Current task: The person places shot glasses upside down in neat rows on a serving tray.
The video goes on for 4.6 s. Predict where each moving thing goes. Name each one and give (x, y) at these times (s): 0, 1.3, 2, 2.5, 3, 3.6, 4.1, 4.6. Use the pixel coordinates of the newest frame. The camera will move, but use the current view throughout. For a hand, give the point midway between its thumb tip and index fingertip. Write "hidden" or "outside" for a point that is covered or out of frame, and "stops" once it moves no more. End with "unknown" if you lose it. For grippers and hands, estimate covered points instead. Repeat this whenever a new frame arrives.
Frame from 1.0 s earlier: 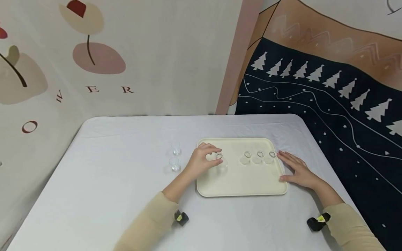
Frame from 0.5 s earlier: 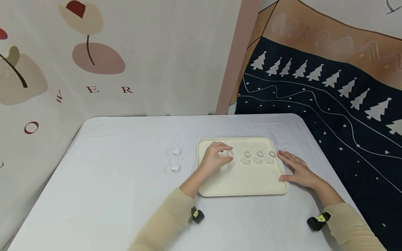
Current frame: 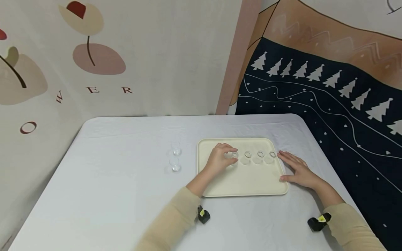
clear shot glass: (175, 164) (175, 164) (175, 164) (175, 164) (174, 164) (174, 163) (179, 161) (193, 158)
left hand: (232, 156) (200, 153) (170, 158) (169, 164) (170, 168) (169, 169) (174, 166) (187, 158)

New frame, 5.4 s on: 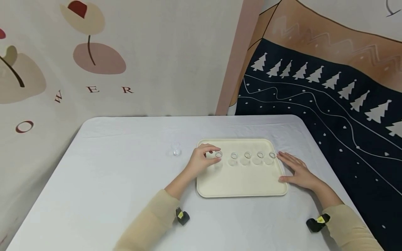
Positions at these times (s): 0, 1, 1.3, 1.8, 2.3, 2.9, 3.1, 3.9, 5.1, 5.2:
left hand: (215, 155) (215, 155) (207, 152) (179, 145) (167, 145) (170, 151) stops

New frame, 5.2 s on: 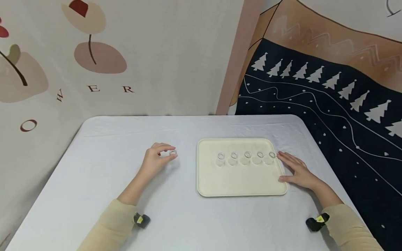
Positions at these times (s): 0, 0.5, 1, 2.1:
clear shot glass: (173, 153) (184, 152) (199, 153) (207, 158)
left hand: (170, 153) (181, 150) (197, 152) (205, 157)

